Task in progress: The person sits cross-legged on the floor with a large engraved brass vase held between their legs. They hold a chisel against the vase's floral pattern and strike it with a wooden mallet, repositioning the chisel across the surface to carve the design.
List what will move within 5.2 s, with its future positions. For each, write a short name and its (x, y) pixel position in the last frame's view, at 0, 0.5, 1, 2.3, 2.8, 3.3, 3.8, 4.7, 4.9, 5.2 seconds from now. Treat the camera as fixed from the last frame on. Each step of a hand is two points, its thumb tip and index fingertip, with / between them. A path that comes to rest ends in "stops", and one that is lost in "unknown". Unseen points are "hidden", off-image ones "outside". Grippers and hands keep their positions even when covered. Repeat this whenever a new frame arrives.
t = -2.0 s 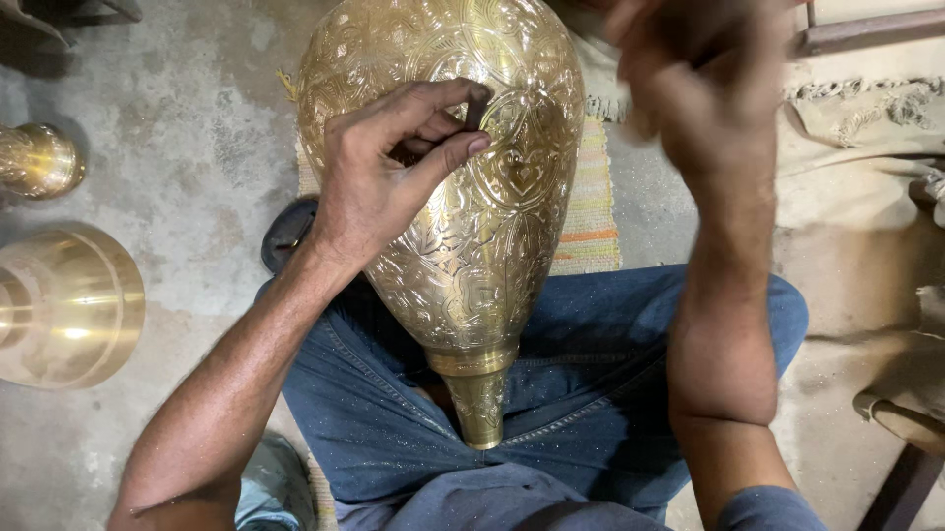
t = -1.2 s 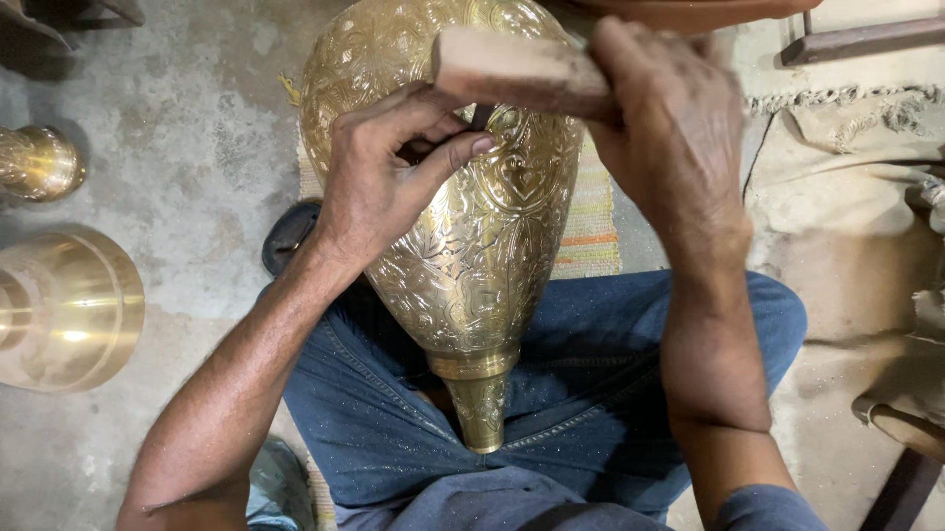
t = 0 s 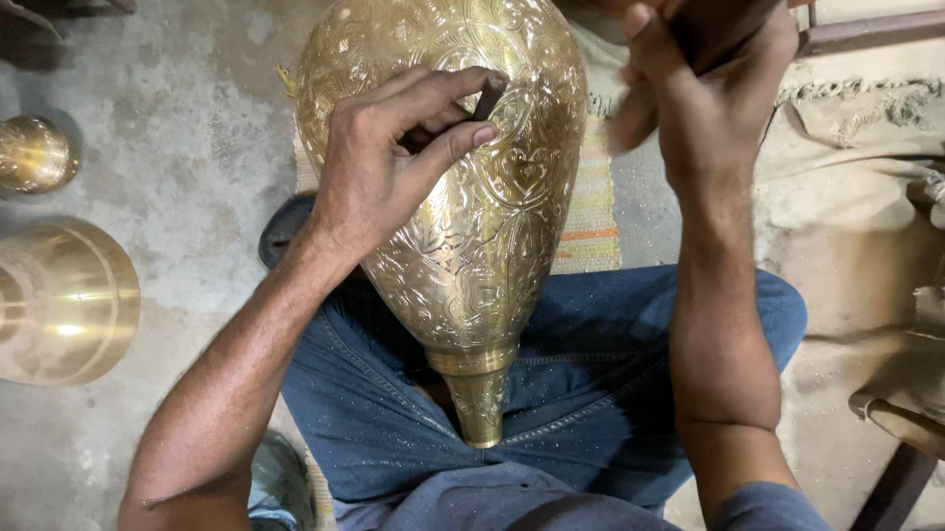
wooden stick mallet: (701, 41) (582, 78) (665, 15) (640, 29) (586, 69) (585, 77) (580, 81) (690, 45) (580, 53) (599, 33)
right hand: (652, 39)/outside (642, 73)/(635, 54) (685, 8)/(701, 25) (638, 54)/(659, 6) (613, 61)/(627, 29) (602, 82)/(620, 38) (602, 76)/(606, 56) (641, 31)/(653, 0) (593, 61)/(622, 13) (599, 48)/(628, 8)

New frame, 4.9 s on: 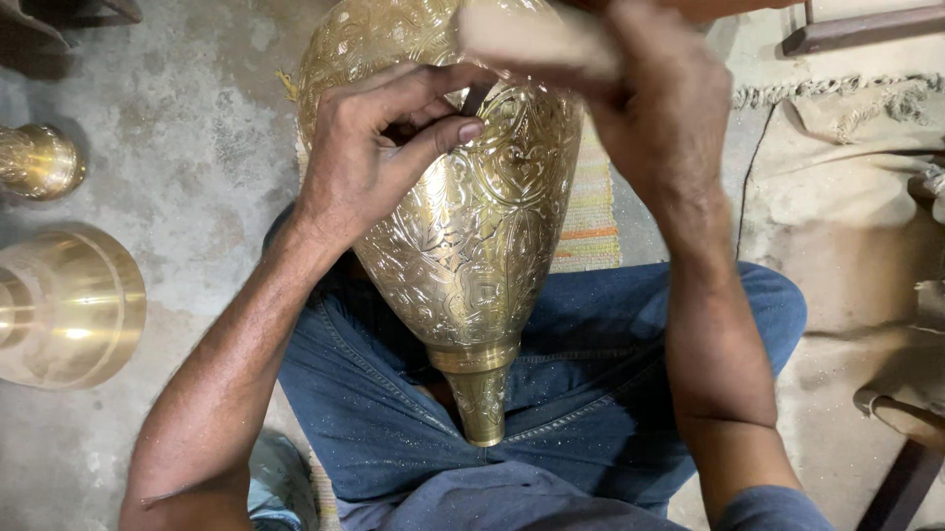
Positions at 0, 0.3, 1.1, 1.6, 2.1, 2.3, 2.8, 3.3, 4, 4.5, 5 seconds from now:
wooden stick mallet: (576, 53) (594, 33) (603, 41) (570, 77) (743, 30) (674, 78) (571, 78) (627, 44) (606, 55) (570, 66) (563, 41)
left hand: (473, 135)/(470, 94) (474, 135)/(475, 89) (475, 144)/(476, 103) (476, 143)/(475, 99) (474, 135)/(474, 85) (475, 137)/(474, 84) (479, 134)/(472, 96) (279, 143)/(269, 126) (301, 158)/(296, 152) (469, 132)/(451, 93) (468, 139)/(454, 111)
right hand: (589, 60)/(616, 13) (594, 47)/(621, 8) (575, 70)/(595, 49) (596, 68)/(609, 33) (683, 16)/(701, 0) (675, 23)/(676, 24) (643, 77)/(654, 56) (578, 55)/(601, 43) (576, 60)/(585, 46) (590, 99)/(594, 27) (580, 59)/outside

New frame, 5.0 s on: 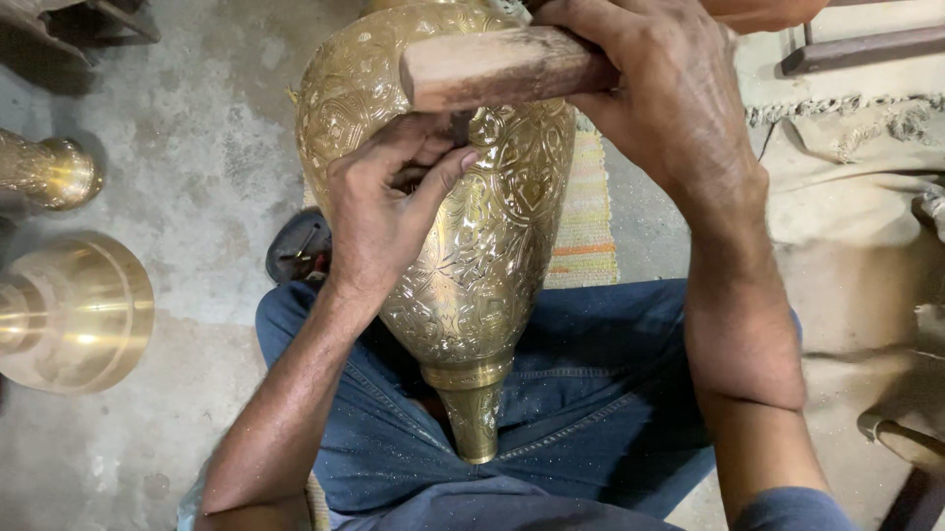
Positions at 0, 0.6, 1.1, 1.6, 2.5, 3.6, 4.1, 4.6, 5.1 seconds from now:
wooden stick mallet: (554, 65) (557, 83) (566, 86) (562, 79) (564, 84) (627, 47) (585, 53) (529, 86) (546, 91)
right hand: (572, 82)/(566, 19) (577, 75)/(591, 29) (582, 66)/(601, 29) (578, 72)/(587, 18) (600, 76)/(604, 57) (580, 75)/(610, 54) (552, 86)/(584, 47) (550, 85)/(569, 78) (572, 81)/(576, 55)

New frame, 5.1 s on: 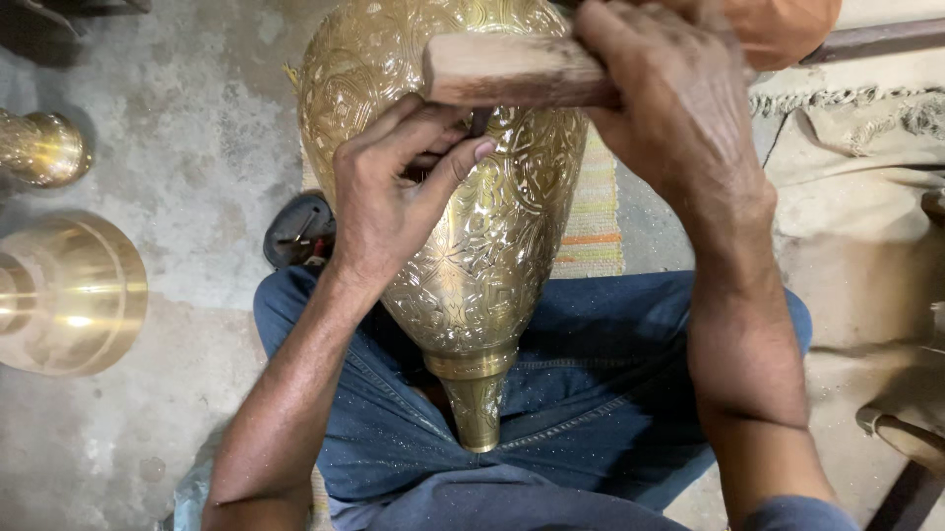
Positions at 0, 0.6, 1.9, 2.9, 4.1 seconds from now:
small dark metal chisel: (480, 121) (481, 116) (453, 135) (457, 120) (462, 125)
wooden stick mallet: (561, 72) (632, 45) (576, 72) (661, 25) (563, 78)
left hand: (482, 149)/(466, 115) (483, 152)/(470, 104) (460, 150)/(445, 118) (465, 151)/(449, 112) (467, 151)/(451, 115)
right hand: (588, 62)/(595, 35) (586, 84)/(597, 46) (617, 69)/(607, 21) (596, 52)/(610, 10) (570, 75)/(586, 36)

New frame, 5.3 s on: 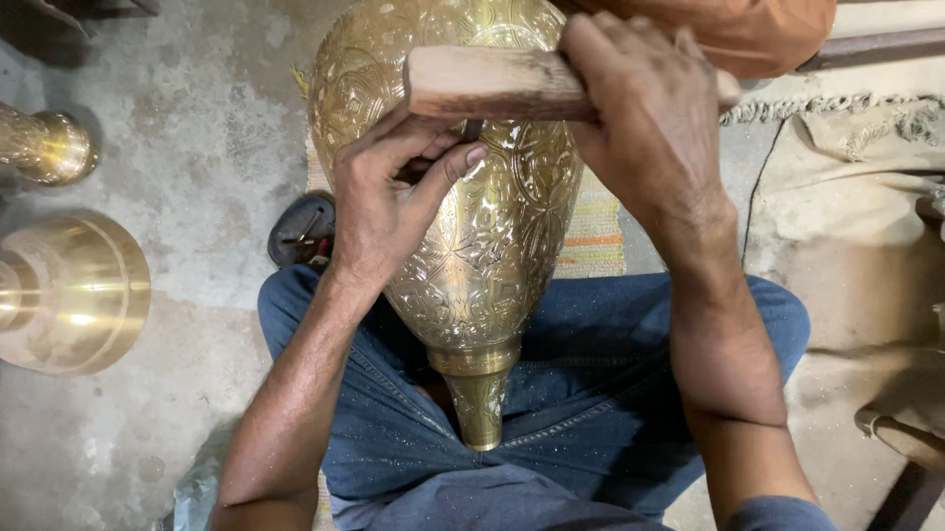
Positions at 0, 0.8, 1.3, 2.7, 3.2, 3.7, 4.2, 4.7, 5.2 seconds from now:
small dark metal chisel: (472, 130) (479, 121) (480, 122) (485, 124) (484, 126) (484, 132) (483, 138) (437, 120) (470, 143)
wooden stick mallet: (554, 84) (602, 49) (615, 47) (570, 45) (603, 54) (538, 102) (567, 64) (557, 57) (576, 68)
left hand: (477, 155)/(465, 114) (474, 157)/(464, 121) (473, 156)/(467, 116) (474, 165)/(473, 127) (476, 164)/(476, 121) (475, 170)/(474, 133) (473, 176)/(474, 135) (447, 149)/(433, 112) (482, 173)/(465, 129)
right hand: (558, 88)/(581, 43) (559, 85)/(579, 58) (565, 97)/(567, 89) (566, 67)/(585, 51) (555, 91)/(560, 36) (557, 96)/(570, 60) (563, 110)/(580, 70) (577, 96)/(599, 60) (589, 78)/(594, 32)

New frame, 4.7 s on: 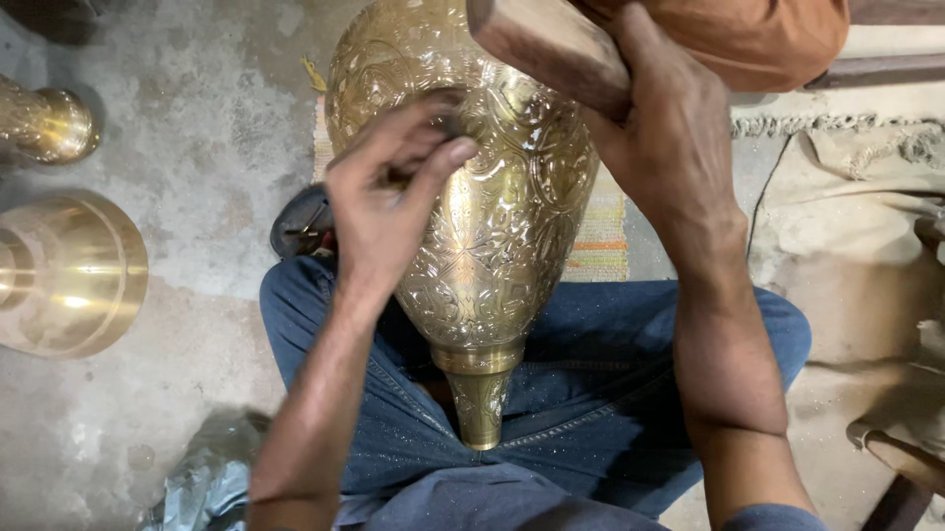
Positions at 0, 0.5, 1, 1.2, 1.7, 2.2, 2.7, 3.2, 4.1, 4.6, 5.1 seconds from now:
small dark metal chisel: (455, 118) (486, 143) (489, 137) (490, 140) (489, 152) (493, 144) (496, 141) stops
wooden stick mallet: (576, 62) (595, 73) (645, 57) (659, 55) (607, 105) (590, 99) (576, 93) (580, 76) (644, 64) (700, 63) (680, 65)
left hand: (462, 148)/(451, 110) (496, 174)/(482, 128) (496, 167)/(480, 126) (496, 171)/(483, 126) (496, 170)/(483, 141) (499, 168)/(487, 127) (499, 173)/(490, 136) (500, 175)/(490, 135) (498, 177)/(486, 149) (501, 176)/(493, 129) (499, 180)/(492, 137)
right hand: (593, 101)/(618, 67) (607, 85)/(616, 39) (680, 76)/(691, 46) (693, 72)/(721, 62) (611, 99)/(633, 52) (593, 96)/(614, 50) (582, 94)/(620, 57) (587, 85)/(613, 80) (602, 102)/(625, 68) (653, 69)/(667, 52) (621, 69)/(647, 103)

